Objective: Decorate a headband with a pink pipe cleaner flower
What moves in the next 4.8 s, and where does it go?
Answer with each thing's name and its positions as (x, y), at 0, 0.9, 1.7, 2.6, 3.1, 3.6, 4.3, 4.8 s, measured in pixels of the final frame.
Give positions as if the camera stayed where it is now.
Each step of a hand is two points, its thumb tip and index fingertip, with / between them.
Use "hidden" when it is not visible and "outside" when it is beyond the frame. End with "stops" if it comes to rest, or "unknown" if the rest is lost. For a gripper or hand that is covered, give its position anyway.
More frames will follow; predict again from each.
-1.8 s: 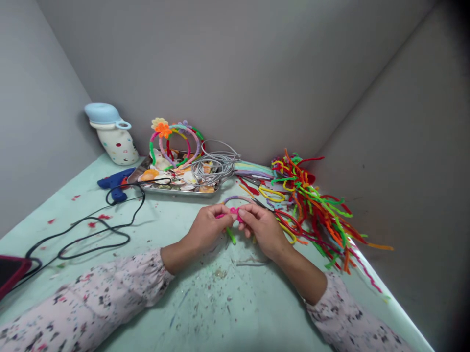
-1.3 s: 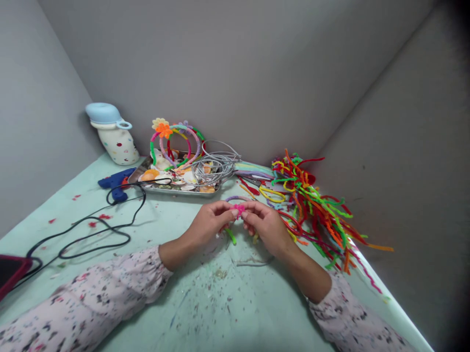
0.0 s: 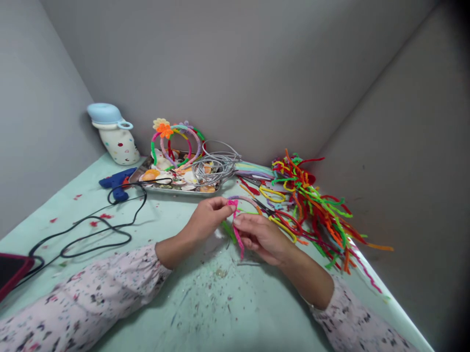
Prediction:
left hand: (237, 206)/(233, 213) (235, 211)/(235, 214) (239, 212)/(236, 218) (239, 213)/(242, 219) (240, 220)/(240, 221) stops
right hand: (235, 221)/(239, 230) (240, 217)/(244, 223) (239, 216)/(238, 217) (245, 218)/(245, 221) (244, 216)/(244, 221) (246, 219)/(242, 223) (245, 219)/(246, 228) (250, 225)/(244, 226)

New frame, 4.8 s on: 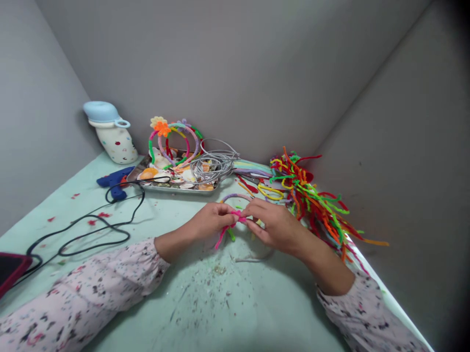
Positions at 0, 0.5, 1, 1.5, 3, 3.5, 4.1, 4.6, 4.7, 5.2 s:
pink pipe cleaner flower: (237, 216) (236, 212) (237, 212) (236, 213) (236, 222) (235, 219) (231, 209) (232, 208) (232, 208) (233, 212)
left hand: (237, 219)/(239, 222) (236, 216)/(237, 219) (237, 216)/(237, 219) (241, 212)/(238, 217) (236, 224)/(238, 228) (239, 220)/(238, 226) (234, 205)/(235, 208) (235, 205)/(233, 210) (235, 205)/(232, 211) (237, 209)/(234, 215)
right hand: (248, 222)/(242, 223) (242, 214)/(246, 222) (243, 213)/(246, 221) (246, 214)/(241, 211) (244, 223)/(243, 228) (240, 216)/(241, 221) (237, 219)/(236, 218) (237, 220)/(238, 227) (239, 220)/(240, 227) (239, 225)/(239, 232)

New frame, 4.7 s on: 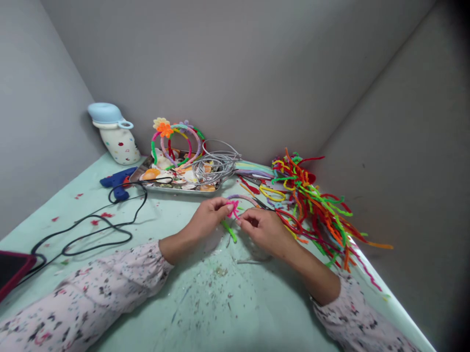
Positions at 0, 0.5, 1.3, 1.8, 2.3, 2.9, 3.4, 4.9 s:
left hand: (237, 207)/(234, 213) (239, 210)/(236, 216) (239, 216)/(233, 224) (238, 208)/(233, 217) (239, 208)/(233, 217) (237, 207)/(234, 212) (237, 207)/(234, 212) (239, 210)/(236, 217)
right hand: (241, 221)/(241, 228) (241, 227)/(241, 233) (249, 219)/(247, 224) (246, 216)/(242, 205) (239, 222)/(235, 219) (237, 224)/(230, 220) (239, 220)/(234, 217) (242, 218)/(240, 219)

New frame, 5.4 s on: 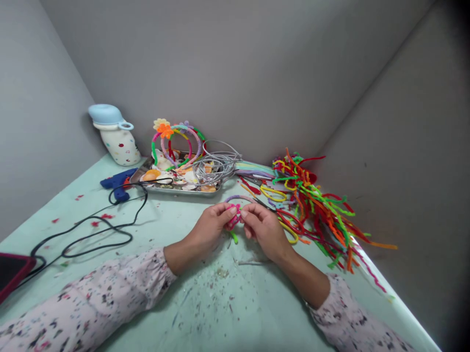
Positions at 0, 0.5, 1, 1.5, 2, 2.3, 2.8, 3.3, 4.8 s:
right hand: (242, 211)/(241, 216) (240, 215)/(239, 218) (240, 214)/(240, 216) (242, 214)/(240, 214) (245, 217)/(240, 216) (242, 210)/(243, 221) (240, 220)/(242, 224) (245, 216)/(241, 214) (241, 227)/(238, 231)

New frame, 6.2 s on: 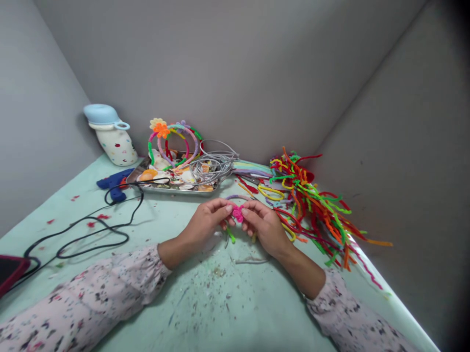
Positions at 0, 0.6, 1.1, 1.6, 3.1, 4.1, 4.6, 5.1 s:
left hand: (234, 208)/(237, 210) (233, 209)/(229, 204) (237, 213)/(237, 218) (232, 215)/(237, 213) (241, 225)/(241, 223) (236, 210)/(235, 211) (235, 213)/(236, 209) unknown
right hand: (242, 210)/(241, 211) (242, 211)/(242, 213) (242, 212)/(237, 212) (241, 214)/(238, 212) (243, 220)/(237, 218) (239, 216)/(242, 220) (239, 211)/(237, 220) (238, 216)/(238, 226)

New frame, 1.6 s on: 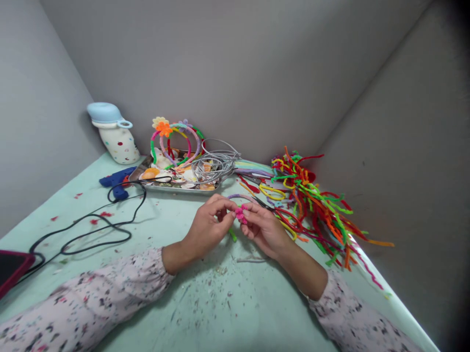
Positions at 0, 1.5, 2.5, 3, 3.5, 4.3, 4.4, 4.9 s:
pink pipe cleaner flower: (240, 214) (242, 218) (237, 206) (236, 206) (236, 208) (243, 226) (243, 224) (242, 219)
left hand: (234, 213)/(239, 212) (243, 223)/(243, 222) (238, 208)/(237, 210) (237, 212)/(238, 208) unknown
right hand: (243, 212)/(241, 210) (245, 218)/(239, 217) (241, 215)/(245, 218) (241, 209)/(239, 219) (241, 215)/(240, 224) (243, 230)/(238, 227) (241, 227)/(239, 226) (243, 211)/(244, 214)

